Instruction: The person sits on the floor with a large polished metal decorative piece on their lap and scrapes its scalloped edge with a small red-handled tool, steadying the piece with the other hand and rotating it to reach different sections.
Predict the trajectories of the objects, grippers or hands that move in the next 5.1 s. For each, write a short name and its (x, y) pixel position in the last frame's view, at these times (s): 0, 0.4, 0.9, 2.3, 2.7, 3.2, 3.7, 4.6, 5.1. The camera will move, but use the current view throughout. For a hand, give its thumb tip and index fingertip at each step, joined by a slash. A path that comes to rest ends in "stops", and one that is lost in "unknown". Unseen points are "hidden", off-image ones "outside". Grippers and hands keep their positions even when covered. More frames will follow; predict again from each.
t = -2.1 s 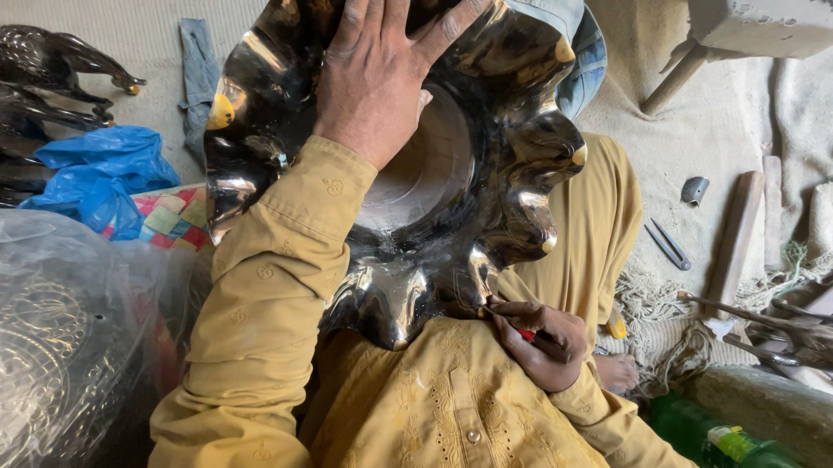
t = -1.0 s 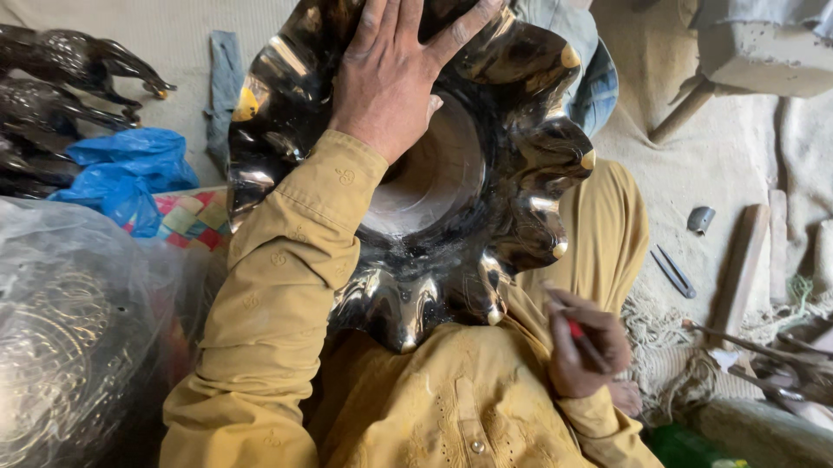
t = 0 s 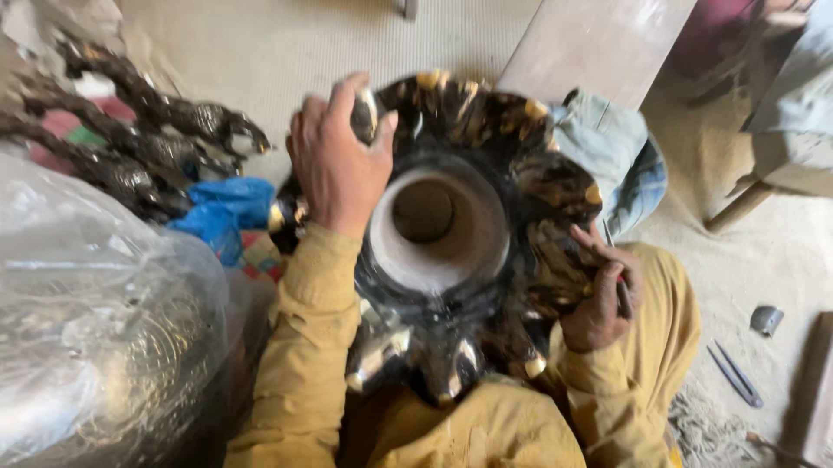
large polished metal vase with scalloped rim: (439, 226) (475, 224) (488, 234) (514, 229) stops
small red-handled scraping tool: (620, 283) (678, 234) (726, 297) (565, 369) (564, 372) (559, 387) (558, 398) (569, 375) (561, 349)
left hand: (391, 122)/(360, 78) (452, 147)/(393, 54) (608, 122)/(597, 72) (653, 127)/(671, 80) (665, 131)/(683, 92) (660, 118)/(680, 89) (669, 126)/(690, 86) stops
right hand: (616, 267)/(597, 252) (658, 202)/(638, 187) (727, 276)/(717, 238) (538, 365)/(548, 359) (536, 370)/(546, 363) (531, 385)/(538, 376) (535, 402)/(532, 389) (554, 386)/(546, 378) (539, 362)/(543, 351)

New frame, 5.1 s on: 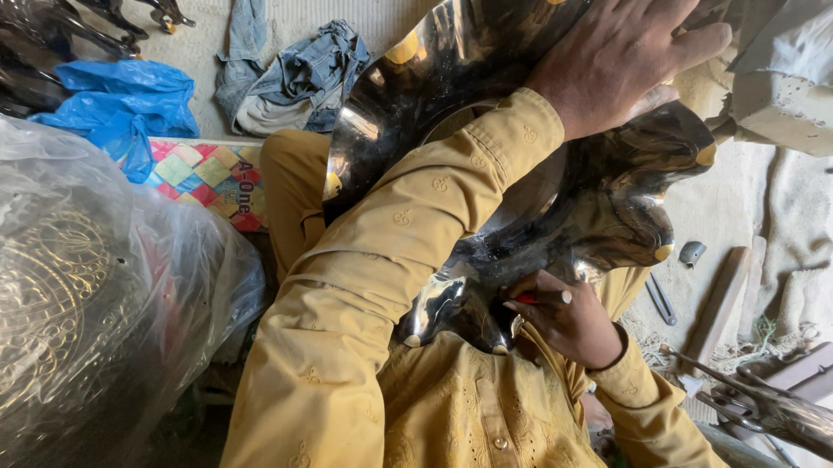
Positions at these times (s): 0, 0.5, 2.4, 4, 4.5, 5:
small red-handled scraping tool: (532, 298) (536, 298) (581, 350) (570, 377) (559, 389) (554, 328)
right hand: (511, 309)/(515, 299) (515, 313)/(515, 301) (558, 343)/(568, 339) (545, 353)/(556, 364) (529, 361)/(540, 367) (531, 327)/(531, 315)

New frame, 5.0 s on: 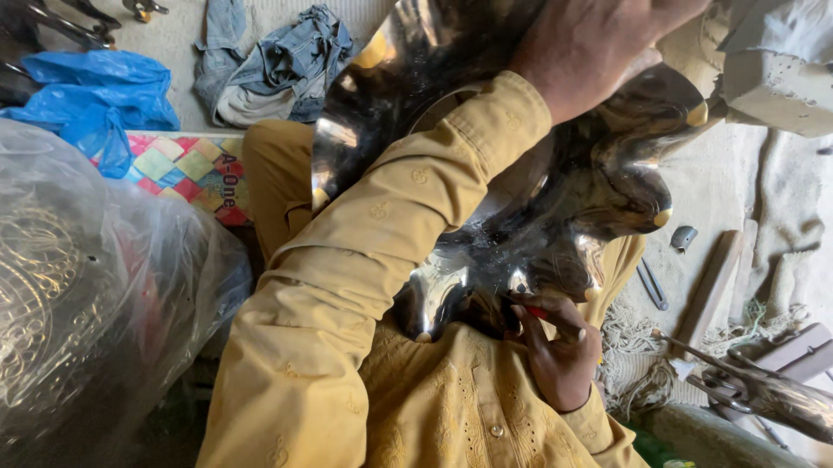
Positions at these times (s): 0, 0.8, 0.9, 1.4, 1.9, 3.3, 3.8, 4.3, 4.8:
small red-handled scraping tool: (541, 315) (538, 311) (539, 313) (535, 322) (533, 326) (547, 304) (538, 292) (542, 291) (546, 301)
left hand: (665, 49)/outside (668, 41)/(714, 3) (667, 38)/(714, 3) (663, 48)/(703, 6) (657, 52)/(694, 17) (633, 69)/(650, 51) (634, 71)/(658, 48) (629, 77)/(650, 57) (620, 74)/(634, 59)
right hand: (519, 314)/(518, 302) (513, 309)/(518, 302) (512, 312)/(515, 305) (510, 322)/(513, 313) (510, 327)/(510, 316) (525, 314)/(520, 300) (515, 302)/(518, 291) (521, 304)/(520, 289) (524, 306)/(524, 297)

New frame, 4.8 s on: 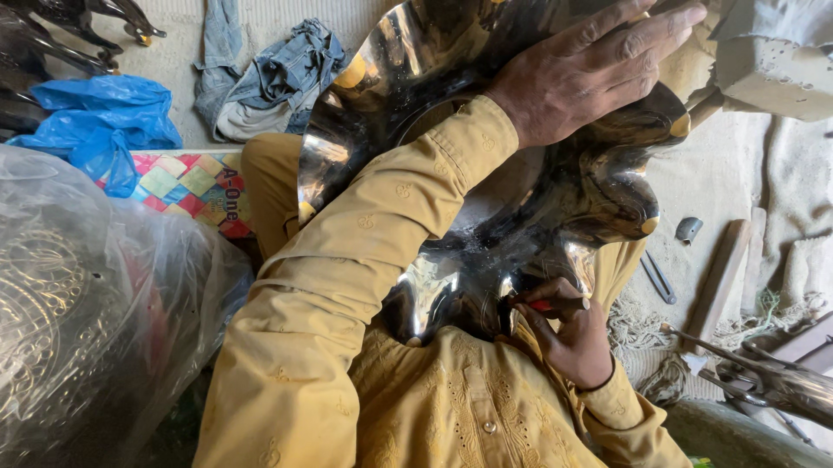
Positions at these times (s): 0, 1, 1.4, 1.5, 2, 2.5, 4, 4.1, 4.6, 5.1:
large polished metal vase with scalloped rim: (478, 166) (468, 152) (471, 157) (470, 158) (471, 159) (471, 159) (474, 160) (473, 160) (466, 140) (455, 122)
small red-handled scraping tool: (544, 304) (562, 328) (555, 343) (552, 349) (554, 353) (556, 355) (551, 365) (581, 359) (590, 261) (624, 166)
left hand: (605, 76)/(618, 59) (469, 256)/(506, 211) (457, 334)/(483, 268) (460, 330)/(485, 267) (465, 325)/(487, 265) (464, 327)/(485, 266) (468, 325)/(490, 266) (468, 325)/(489, 264) (443, 277)/(441, 255) (453, 307)/(459, 287)
right hand: (522, 310)/(522, 301) (536, 326)/(546, 319) (526, 335)/(536, 334) (526, 337)/(535, 339) (525, 337)/(534, 341) (525, 341)/(534, 345) (530, 351)/(540, 353) (553, 323)/(561, 327) (569, 230)/(582, 239) (597, 148)/(612, 157)

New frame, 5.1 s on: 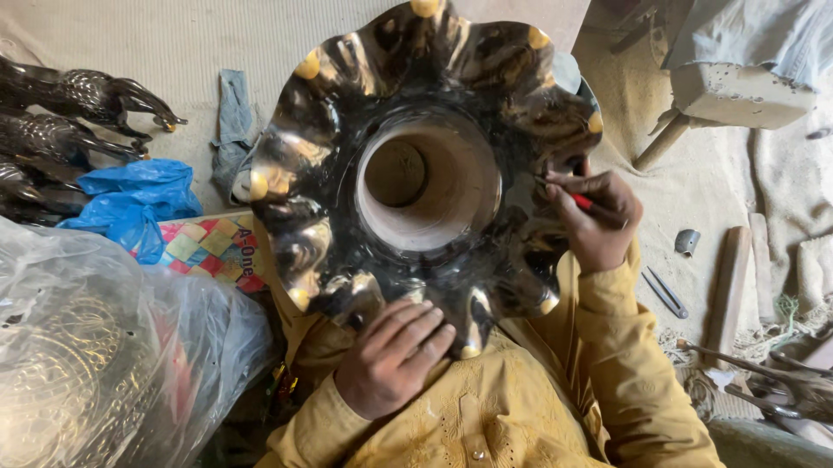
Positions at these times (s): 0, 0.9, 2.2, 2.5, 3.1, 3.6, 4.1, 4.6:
large polished metal vase with scalloped rim: (428, 181) (434, 196) (435, 202) stops
small red-handled scraping tool: (583, 202) (560, 291) (515, 327) (515, 336) (517, 347) (516, 347) (521, 324) (508, 308)
left hand: (444, 344)/(448, 325) (410, 278)/(417, 239) (412, 281)/(422, 243) (413, 287)/(422, 243) (413, 288)/(422, 245) stops
right hand: (557, 188)/(570, 195) (533, 285)/(539, 275) (491, 331)/(497, 325) (492, 339)/(495, 334) (498, 356)/(495, 346) (504, 362)/(498, 352) (504, 339)/(497, 334) (492, 322)/(495, 312)

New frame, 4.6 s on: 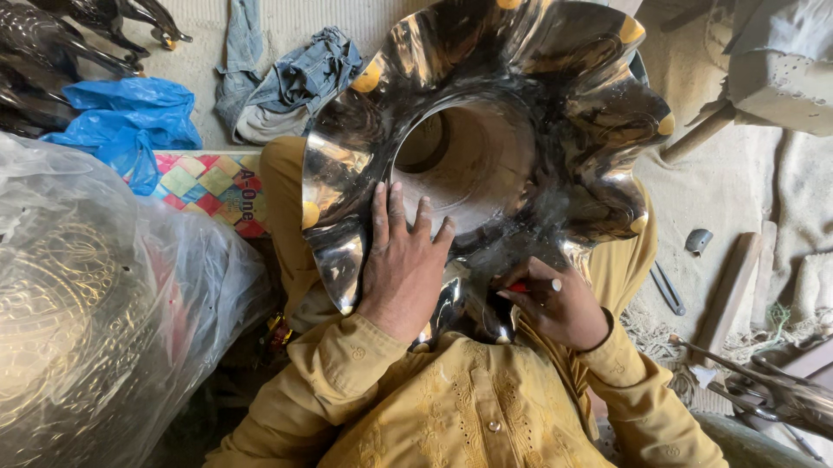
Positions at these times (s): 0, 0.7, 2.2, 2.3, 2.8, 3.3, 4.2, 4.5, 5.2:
small red-handled scraping tool: (525, 286) (529, 294) (569, 348) (562, 351) (558, 361) (552, 365) (533, 302) (529, 305) (526, 320)
right hand: (506, 298)/(510, 288) (510, 307)/(513, 295) (540, 341)/(549, 338) (535, 344)/(544, 344) (527, 348)/(541, 355) (520, 353)/(534, 350) (509, 301)/(516, 293) (503, 305)/(513, 298) (503, 324)/(505, 315)

